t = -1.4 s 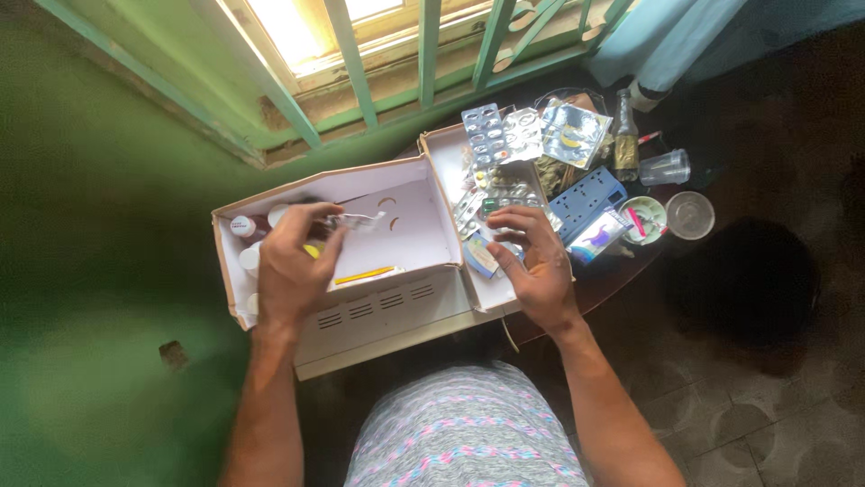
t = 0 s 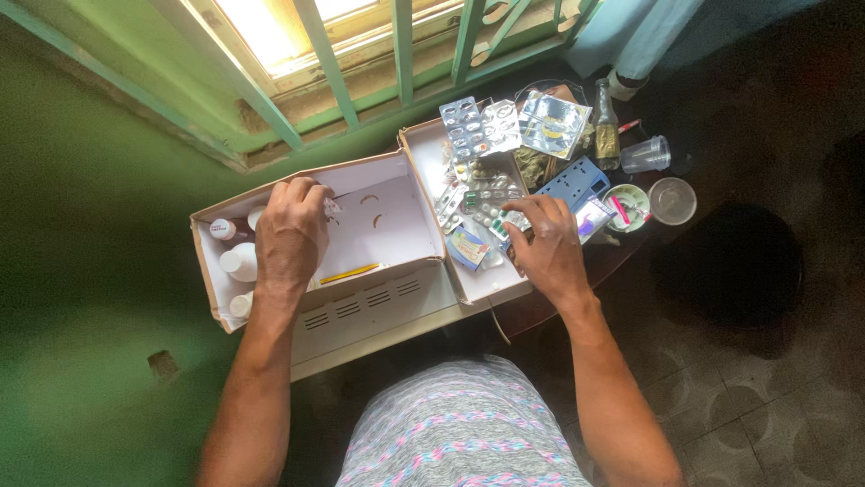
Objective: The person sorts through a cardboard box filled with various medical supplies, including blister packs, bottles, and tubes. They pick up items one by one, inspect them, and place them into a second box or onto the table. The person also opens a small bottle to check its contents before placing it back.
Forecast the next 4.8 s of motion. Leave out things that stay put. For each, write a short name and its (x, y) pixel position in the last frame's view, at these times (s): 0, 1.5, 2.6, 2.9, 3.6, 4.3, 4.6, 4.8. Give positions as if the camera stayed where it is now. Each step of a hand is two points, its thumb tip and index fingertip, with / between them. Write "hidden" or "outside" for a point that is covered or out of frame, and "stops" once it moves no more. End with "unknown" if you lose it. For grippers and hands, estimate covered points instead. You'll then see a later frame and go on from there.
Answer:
long silver blister strip with green capsules: (492, 195) (490, 197) (386, 201) (345, 218) (338, 231) stops
short blister pack of green capsules: (496, 223) (496, 223) hidden hidden hidden (505, 215) (455, 188) (372, 206)
left hand: (319, 207)/(328, 194) (352, 234)/(347, 218) (294, 225)/(285, 210) (256, 250)/(245, 235) (268, 260)/(258, 246) (344, 235)/(338, 219) (300, 237)/(291, 222) (273, 255)/(262, 242)
right hand: (505, 229)/(507, 208) (513, 200)/(517, 188) (422, 198)/(424, 186) (360, 207)/(364, 200) (358, 209)/(358, 194) (498, 226)/(503, 205) (465, 185)/(465, 166) (385, 207)/(381, 186)

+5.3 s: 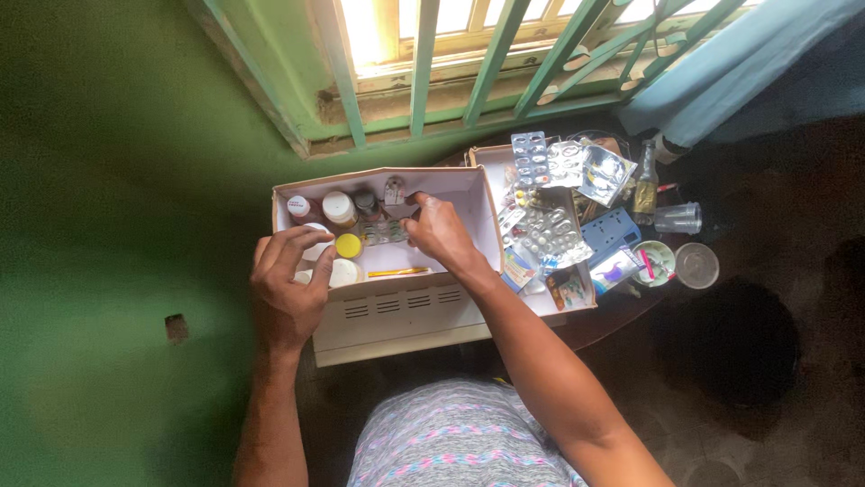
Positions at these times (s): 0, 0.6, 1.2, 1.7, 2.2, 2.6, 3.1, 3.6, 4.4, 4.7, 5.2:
large silver blister packs with oval pockets: (565, 162) (565, 162) (565, 162) (565, 162) (563, 158) (575, 167) (581, 178) (490, 253) (488, 254) (482, 254) (513, 222)
left hand: (332, 254)/(326, 237) (371, 243)/(366, 228) (407, 242)/(403, 227) (398, 246)/(394, 231) (360, 257)/(356, 240) (342, 256)/(337, 241) (395, 251)/(393, 234) (479, 252)/(471, 225) (474, 264)/(468, 237) (469, 264)/(463, 236) (462, 272)/(454, 240)
right hand: (405, 221)/(412, 207) (562, 214)/(571, 201) (565, 240)/(575, 231) (566, 197)/(585, 178) (547, 167)/(577, 142) (584, 177)/(598, 157) (611, 187)/(614, 165) (518, 250)/(509, 226) (519, 261)/(519, 225) (517, 261)/(518, 219) (546, 237)/(547, 211)

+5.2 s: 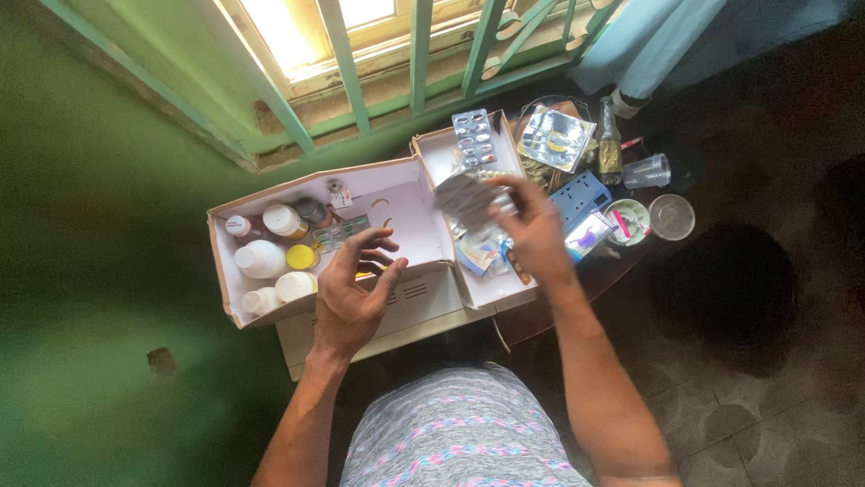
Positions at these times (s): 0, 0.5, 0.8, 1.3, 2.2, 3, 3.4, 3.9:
large silver blister packs with oval pockets: (466, 200) (490, 198) (485, 196) (460, 157) (457, 150) stops
left hand: (403, 263)/(389, 231) (404, 271)/(399, 250) (413, 275)/(407, 255) (407, 272)/(414, 262) (422, 269)/(423, 259) (456, 269)/(452, 250) (394, 249)/(389, 229) (354, 260)/(357, 236)
right hand: (491, 212)/(488, 185) (512, 206)/(521, 187) (507, 198)/(514, 180) (479, 156)/(490, 149) (492, 247)/(502, 225) (483, 239)/(479, 220) (497, 237)/(495, 222) (524, 223)/(538, 213)

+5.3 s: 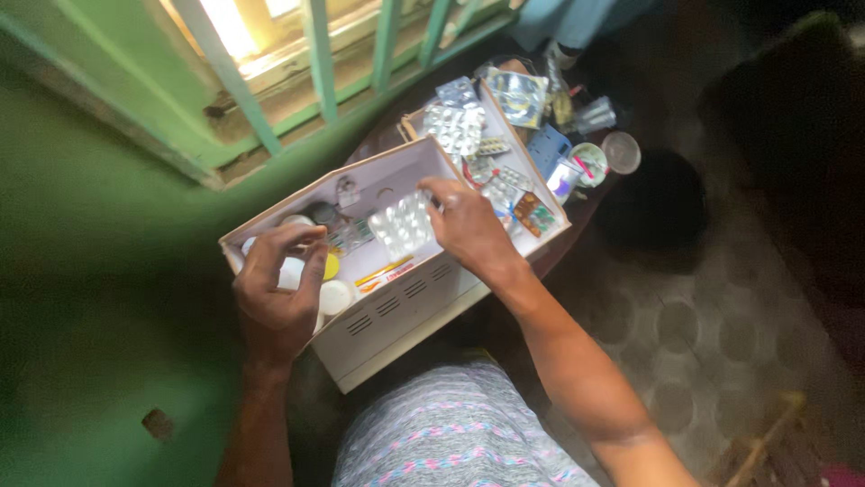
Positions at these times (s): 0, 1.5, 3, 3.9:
silver blister pack of round tablets: (403, 225) (384, 270) stops
small clear blister strip: hidden (521, 201) (411, 190) (393, 194)
left hand: (324, 249)/(314, 232) (446, 270)/(431, 253) (379, 279)/(371, 266) (387, 277)/(379, 262)
right hand: (428, 203)/(420, 180) (527, 208)/(530, 189) (405, 188)/(411, 183) (410, 201)/(407, 181)

